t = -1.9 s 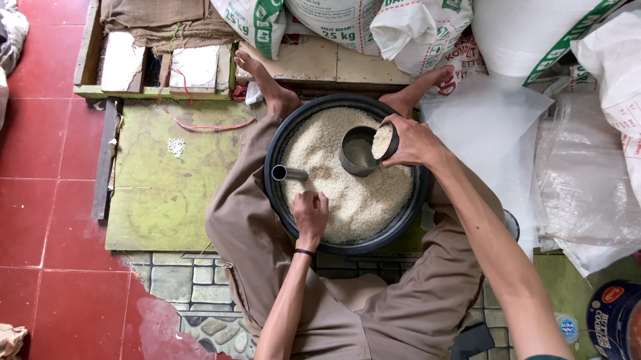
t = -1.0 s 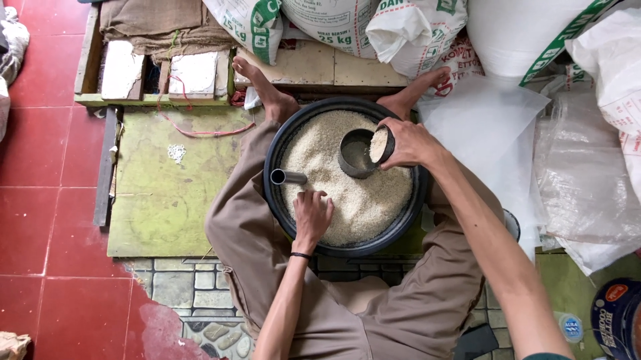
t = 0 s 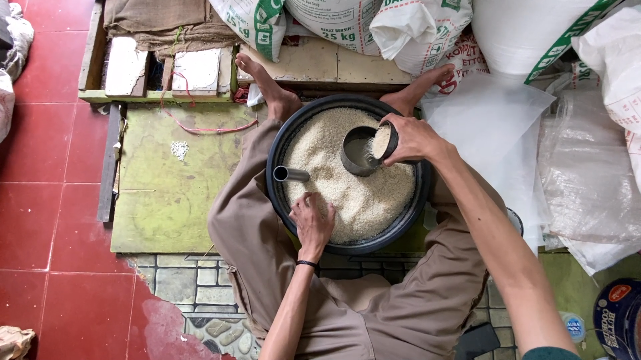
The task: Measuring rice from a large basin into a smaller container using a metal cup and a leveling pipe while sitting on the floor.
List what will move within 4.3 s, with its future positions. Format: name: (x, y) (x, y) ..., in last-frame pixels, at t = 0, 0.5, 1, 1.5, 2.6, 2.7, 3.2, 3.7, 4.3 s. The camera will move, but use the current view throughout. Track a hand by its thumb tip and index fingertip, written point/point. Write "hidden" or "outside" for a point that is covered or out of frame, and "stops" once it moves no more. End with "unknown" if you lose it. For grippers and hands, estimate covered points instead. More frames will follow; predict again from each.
left hand: (331, 205)/(320, 194) (329, 203)/(330, 202) (334, 203)/(326, 205) (338, 205)/(324, 211) (330, 203)/(328, 203) (330, 204)/(329, 203) (329, 202)/(329, 203) (327, 204)/(324, 194) (327, 205)/(328, 203)

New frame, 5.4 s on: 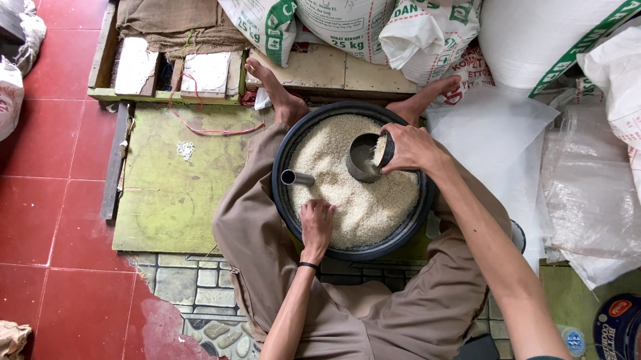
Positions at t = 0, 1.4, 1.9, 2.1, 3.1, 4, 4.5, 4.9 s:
dark metal measuring cup: (386, 151) (385, 148) (388, 151) (394, 151) (398, 154) (391, 148) stops

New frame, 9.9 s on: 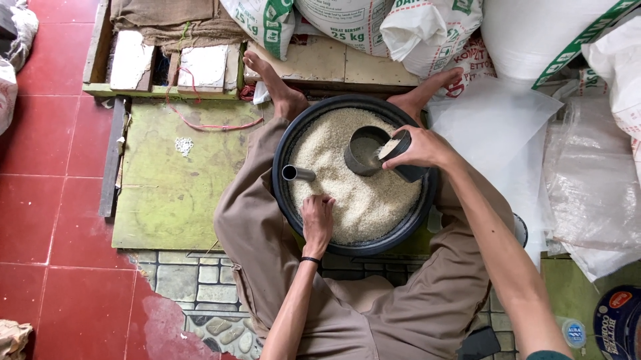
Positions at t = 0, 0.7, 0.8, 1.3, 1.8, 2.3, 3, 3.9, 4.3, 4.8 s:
right hand: (383, 168)/(394, 139) (373, 170)/(386, 140) (378, 170)/(388, 138) (382, 170)/(390, 135) (383, 168)/(392, 138) (379, 165)/(389, 139) (377, 163)/(387, 141) (377, 158)/(390, 140) (379, 160)/(389, 140) (371, 153)/(384, 124)

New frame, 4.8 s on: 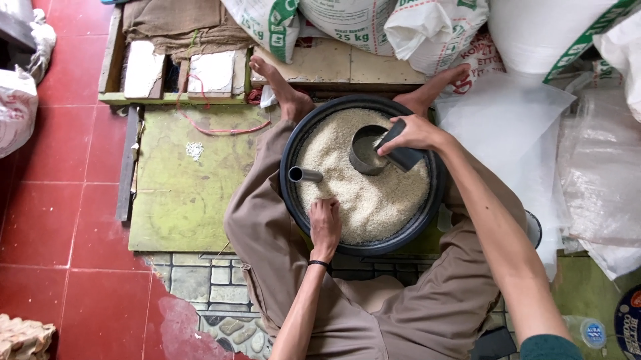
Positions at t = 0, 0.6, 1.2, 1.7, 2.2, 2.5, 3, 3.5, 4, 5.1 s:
right hand: (376, 154)/(389, 124) (380, 159)/(385, 123) (383, 162)/(380, 120) (392, 164)/(392, 123) (392, 171)/(388, 127) (389, 168)/(383, 123) (384, 165)/(376, 121) (386, 164)/(380, 120) (396, 166)/(386, 121) (408, 155)/(390, 113)

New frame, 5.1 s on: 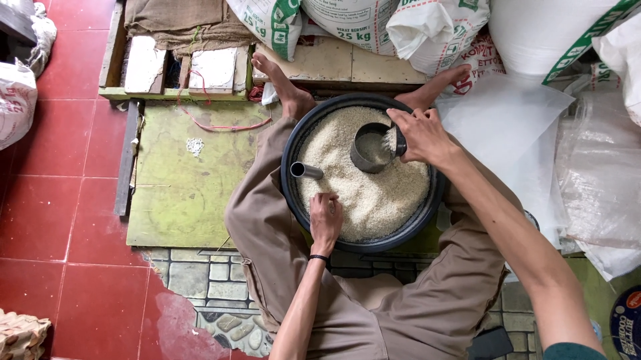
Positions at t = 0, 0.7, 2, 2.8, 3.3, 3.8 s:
dark metal measuring cup: (401, 141) (390, 139) (400, 145) (391, 136) (380, 140) (395, 143)
right hand: (409, 153)/(391, 111) (399, 149)/(379, 109) (410, 157)/(388, 116) (401, 143)/(376, 102) (393, 148)/(365, 109) (405, 154)/(383, 110)

